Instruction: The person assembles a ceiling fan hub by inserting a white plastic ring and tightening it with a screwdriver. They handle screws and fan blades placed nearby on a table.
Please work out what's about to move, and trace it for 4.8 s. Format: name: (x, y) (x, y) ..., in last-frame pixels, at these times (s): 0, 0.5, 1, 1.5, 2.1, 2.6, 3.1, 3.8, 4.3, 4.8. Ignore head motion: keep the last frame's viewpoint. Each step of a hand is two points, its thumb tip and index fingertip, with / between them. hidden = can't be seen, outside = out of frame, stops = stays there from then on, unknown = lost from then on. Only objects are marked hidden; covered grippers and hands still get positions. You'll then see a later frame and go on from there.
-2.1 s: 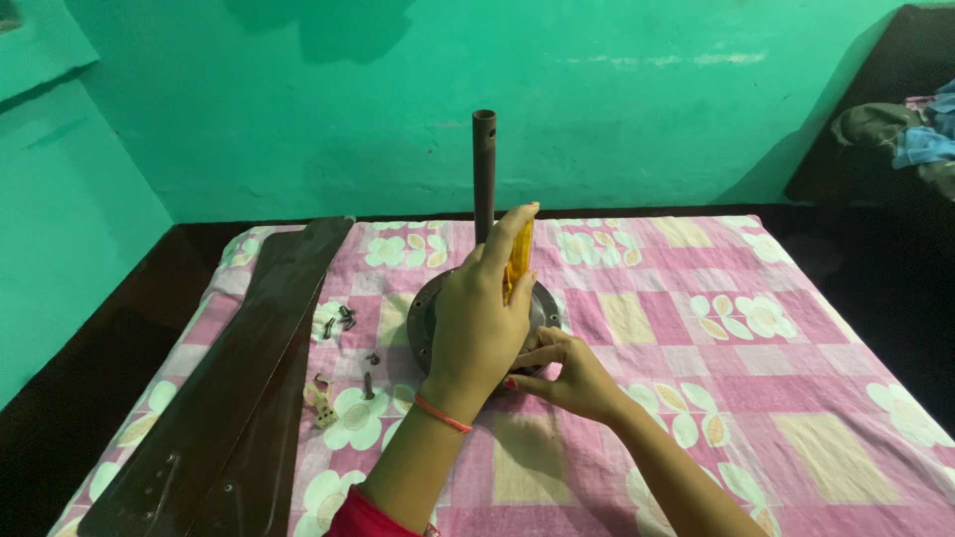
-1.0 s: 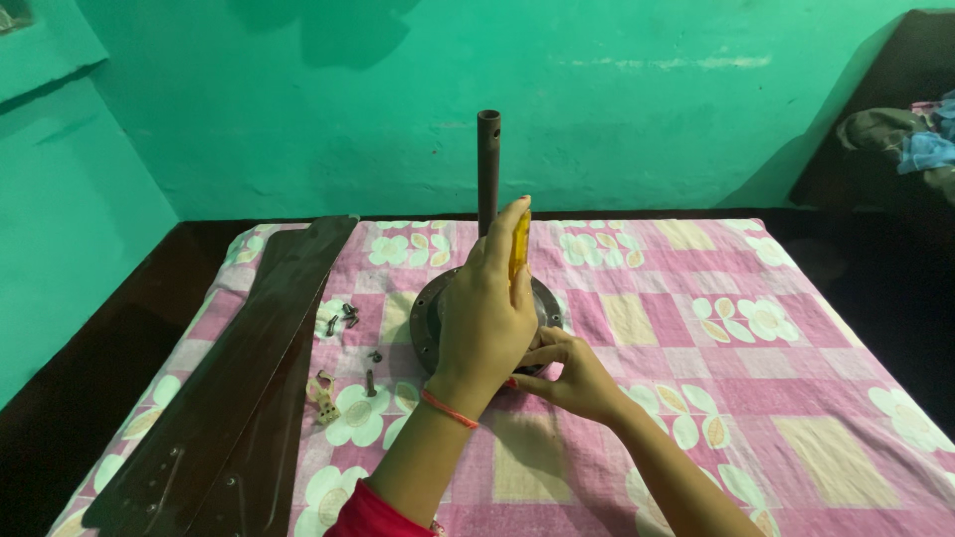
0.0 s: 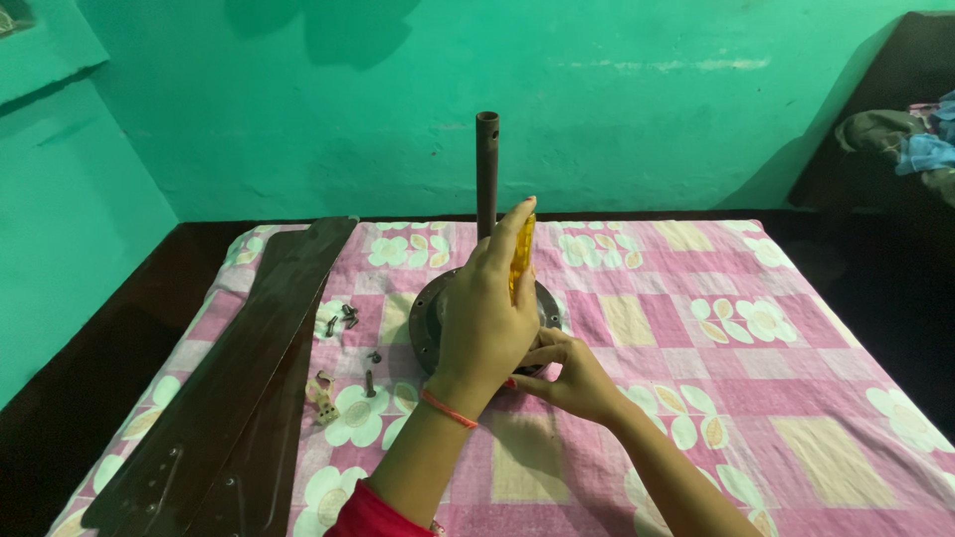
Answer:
yellow-handled screwdriver: (519, 268) (517, 272) (517, 268) (520, 272) (525, 269) (517, 266) (520, 263) (525, 269) (511, 281) (426, 430)
left hand: (536, 259)/(529, 194) (541, 271)/(523, 208) (531, 267)/(524, 205) (543, 272)/(525, 204) (538, 265)/(528, 194) (538, 272)/(521, 200) (533, 268)/(521, 195) (538, 280)/(532, 200) (530, 284)/(510, 240) (426, 433)/(448, 418)

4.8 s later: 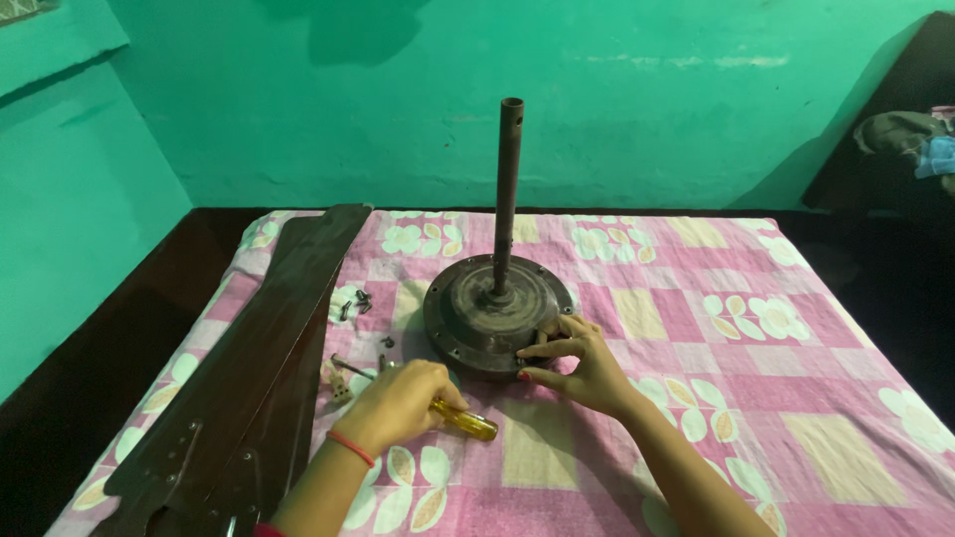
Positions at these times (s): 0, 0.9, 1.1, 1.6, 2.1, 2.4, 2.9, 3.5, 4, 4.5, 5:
left hand: (442, 417)/(464, 402) (431, 362)/(441, 339) (446, 369)/(455, 350) (424, 353)/(432, 332) (449, 375)/(457, 361) (423, 351)/(433, 334) (450, 380)/(460, 363) (434, 363)/(444, 346) (433, 357)/(419, 344) (310, 339)/(308, 338) (301, 343)/(303, 341)
right hand: (527, 382)/(521, 357) (473, 384)/(472, 349) (491, 386)/(486, 358) (489, 388)/(477, 354) (529, 381)/(519, 356) (506, 386)/(492, 361) (534, 374)/(526, 351) (524, 378)/(510, 356) (501, 372)/(511, 357) (364, 337)/(354, 330) (346, 355)/(321, 351)

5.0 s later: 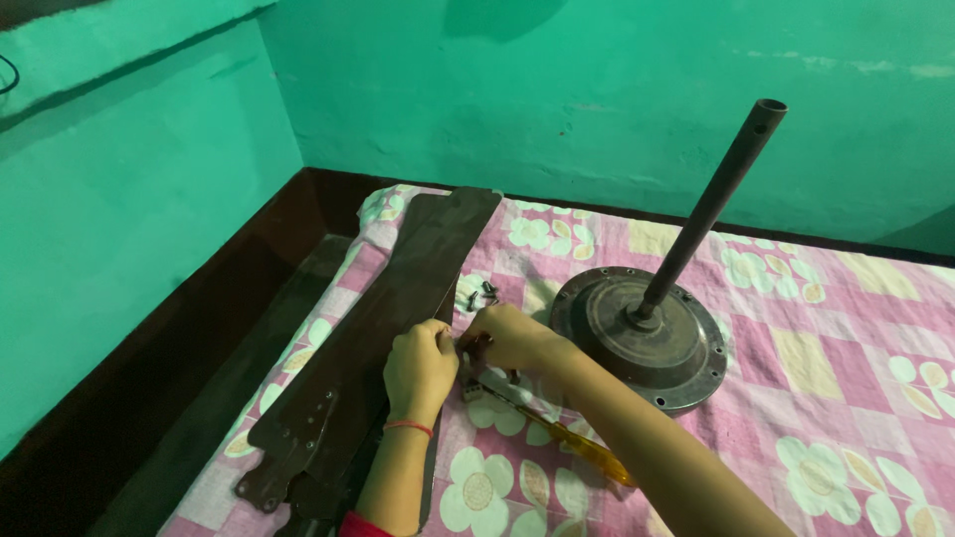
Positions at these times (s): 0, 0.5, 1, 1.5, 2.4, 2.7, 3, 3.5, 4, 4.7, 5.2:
yellow-handled screwdriver: (564, 436) (564, 436) (564, 436) (570, 440) (567, 304) (618, 276) (644, 283) (676, 298) (682, 298) stops
left hand: (448, 333)/(447, 331) (452, 321)/(450, 320) (580, 379)/(564, 385) (626, 489)/(620, 439) (639, 335)/(622, 305) (711, 293)/(694, 265) (735, 298)/(716, 272) (768, 318)/(745, 289) (776, 317)/(750, 288) stops
right hand: (487, 353)/(461, 344) (499, 348)/(494, 340) (646, 349)/(641, 333) (698, 386)/(686, 364) (691, 411)/(683, 387) (696, 415)/(683, 389) (696, 420)/(685, 395) (694, 411)/(687, 395) (693, 414)/(693, 403) stops

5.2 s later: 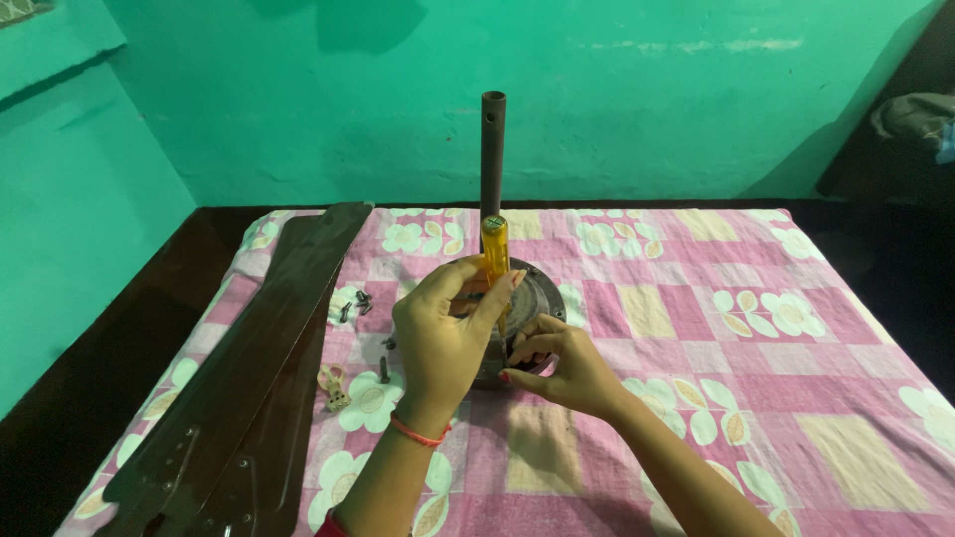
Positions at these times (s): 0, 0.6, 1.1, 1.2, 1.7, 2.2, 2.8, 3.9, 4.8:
yellow-handled screwdriver: (497, 276) (505, 272) (503, 265) (502, 267) (499, 265) (511, 259) (512, 252) stops
left hand: (513, 277)/(494, 260) (520, 273)/(497, 198) (524, 266)/(514, 196) (525, 265)/(510, 197) (523, 260)/(507, 193) (532, 258)/(519, 189) (539, 258)/(526, 189) (530, 250)/(513, 183) (529, 249)/(509, 189)

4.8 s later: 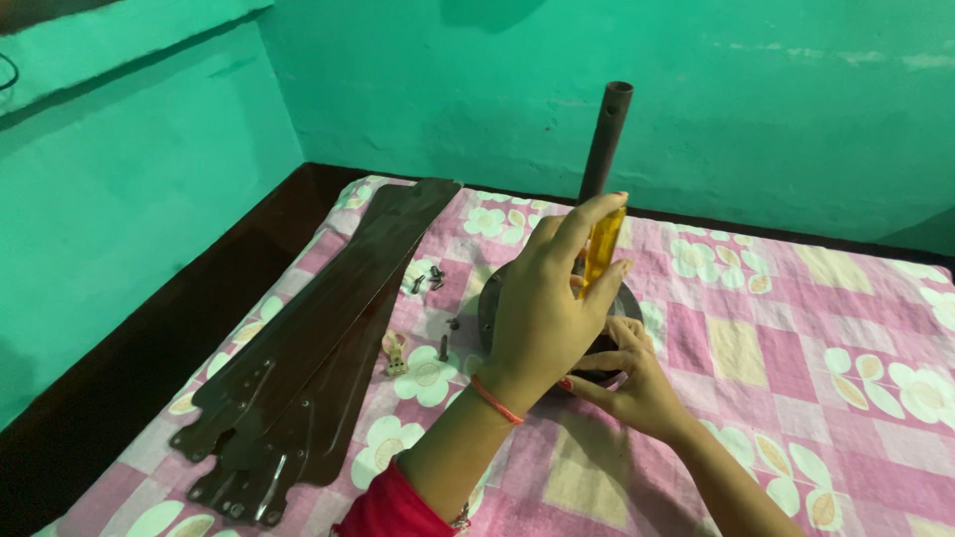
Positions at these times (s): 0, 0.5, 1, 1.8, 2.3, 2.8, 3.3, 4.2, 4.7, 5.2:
left hand: (622, 264)/(614, 197) (621, 263)/(615, 198) (622, 259)/(619, 194) (625, 265)/(626, 199) (628, 268)/(623, 201) (640, 275)/(642, 210) (632, 271)/(634, 207) (628, 269)/(622, 197) (632, 269)/(628, 203) (631, 269)/(636, 197)

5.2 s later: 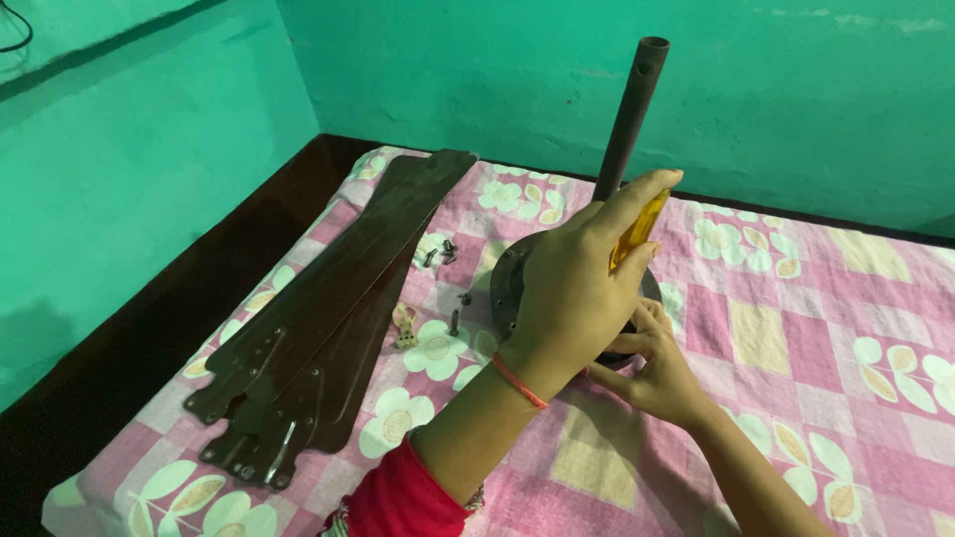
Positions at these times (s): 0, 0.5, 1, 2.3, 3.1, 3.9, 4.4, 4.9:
yellow-handled screwdriver: (631, 242) (634, 233) (617, 220) (604, 233) (638, 236) (514, 265) (428, 341) (425, 352)
left hand: (657, 245)/(667, 166) (654, 246)/(658, 172) (637, 236)/(642, 157) (634, 253)/(632, 159) (648, 259)/(670, 168) (535, 243)/(484, 169) (443, 318)/(417, 277) (412, 276)/(399, 263)
right hand: (589, 375)/(583, 351) (589, 387)/(586, 355) (583, 384)/(582, 353) (580, 385)/(582, 354) (593, 376)/(590, 351) (585, 372)/(587, 355) (579, 363)/(581, 350) (515, 321)/(509, 309)

